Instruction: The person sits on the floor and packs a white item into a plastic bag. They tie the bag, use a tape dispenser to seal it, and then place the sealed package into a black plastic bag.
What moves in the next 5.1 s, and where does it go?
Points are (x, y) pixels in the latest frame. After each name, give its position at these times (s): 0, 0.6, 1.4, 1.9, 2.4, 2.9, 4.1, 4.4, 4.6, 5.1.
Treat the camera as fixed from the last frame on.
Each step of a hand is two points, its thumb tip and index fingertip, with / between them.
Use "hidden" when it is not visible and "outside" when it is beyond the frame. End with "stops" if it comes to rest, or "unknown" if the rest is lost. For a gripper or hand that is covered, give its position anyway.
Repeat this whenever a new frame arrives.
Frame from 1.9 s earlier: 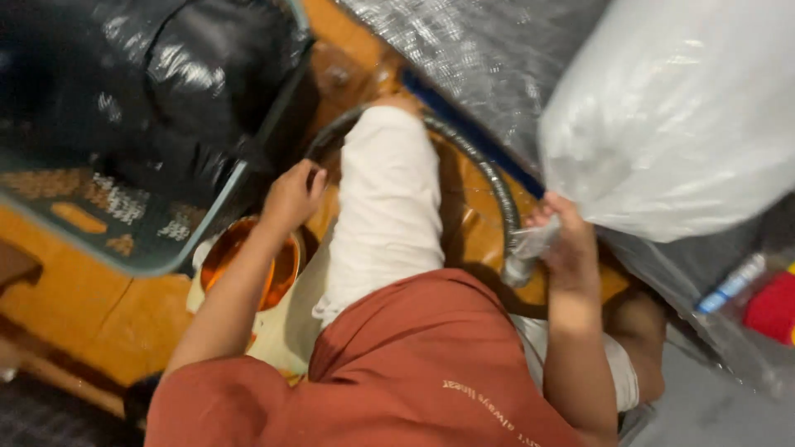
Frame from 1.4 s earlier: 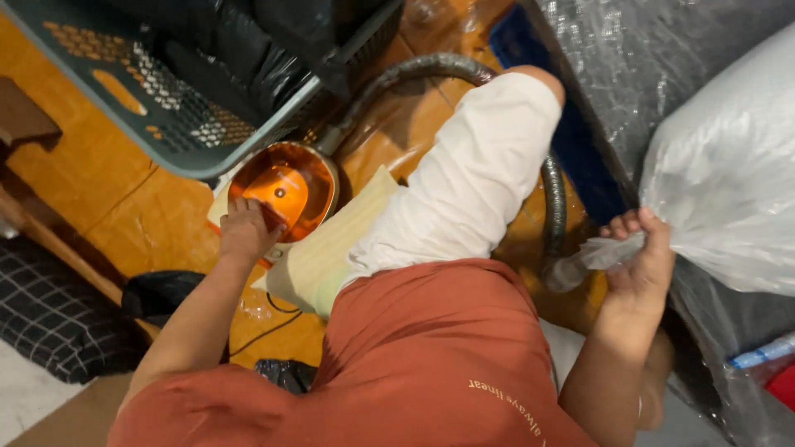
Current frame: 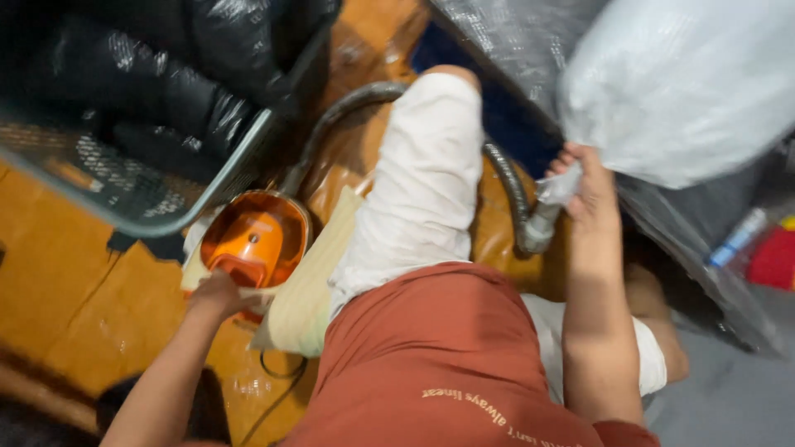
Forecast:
white pillow in clear plastic bag: (677, 87) (724, 65) (773, 16) (774, 12) (772, 8) (769, 11) (766, 12) (762, 15) stops
gray vacuum hose: (379, 91) (493, 122) (489, 78) (518, 64) (513, 55) stops
left hand: (258, 303)/(219, 281) (285, 236)/(262, 242) (745, 72)/outside (745, 22)/outside (734, 22)/outside (732, 24)/outside (724, 29)/outside (723, 31)/outside (720, 32)/outside (714, 35)/outside
right hand: (567, 145)/(570, 155) (566, 146)/(572, 146) (551, 153)/(550, 155) (564, 148)/(564, 162) stops

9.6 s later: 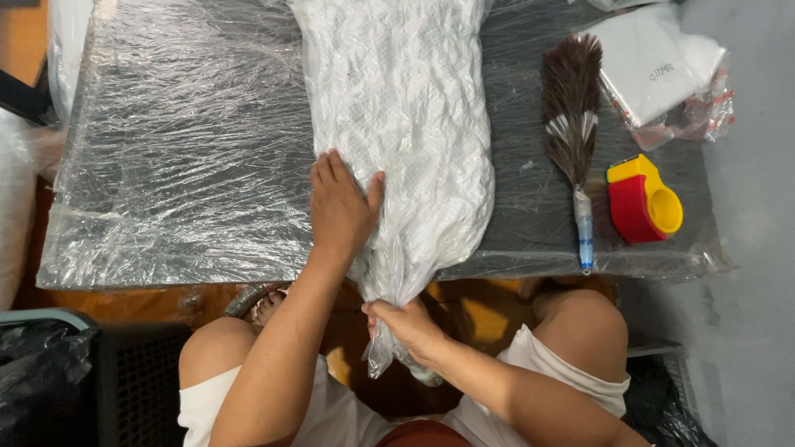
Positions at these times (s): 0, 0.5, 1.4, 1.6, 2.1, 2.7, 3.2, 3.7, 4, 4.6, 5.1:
right hand: (366, 308)/(374, 321) (366, 307)/(375, 320) (367, 306)/(375, 320) (366, 306)/(374, 321) (367, 306)/(374, 309) (367, 305)/(375, 316) (367, 305)/(374, 316) (367, 305)/(375, 316) (367, 305)/(375, 315) (369, 306)/(374, 304) (369, 306)/(373, 306)

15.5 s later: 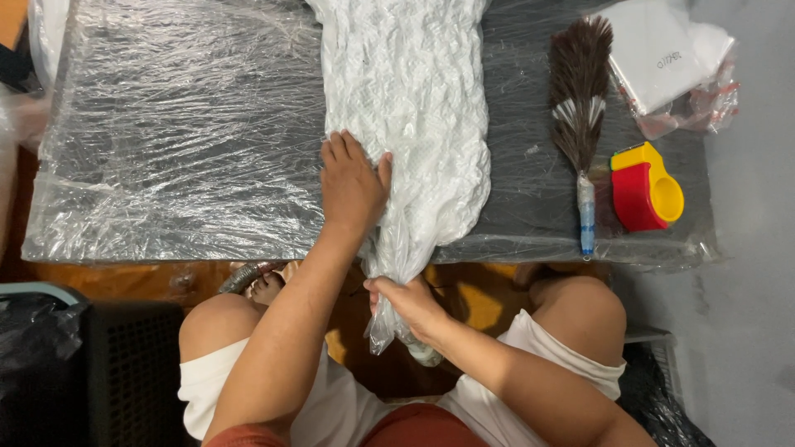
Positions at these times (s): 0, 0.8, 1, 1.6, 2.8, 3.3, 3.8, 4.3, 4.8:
white pillow in clear plastic bag: (405, 114) (406, 115) (404, 115) (408, 116) (408, 111) (404, 126) (418, 126) (426, 127) (425, 126)
gray vacuum hose: (245, 276) (245, 277) (244, 277) (242, 273) (243, 279) (250, 283) (287, 286) (304, 298) (305, 306)
right hand: (368, 284)/(376, 285) (368, 283)/(375, 284) (368, 283)/(375, 284) (369, 283)/(376, 284) (379, 284)/(385, 290) (367, 277)/(373, 283) (382, 268)/(386, 274) (373, 264)/(370, 271) (375, 243)/(371, 253)

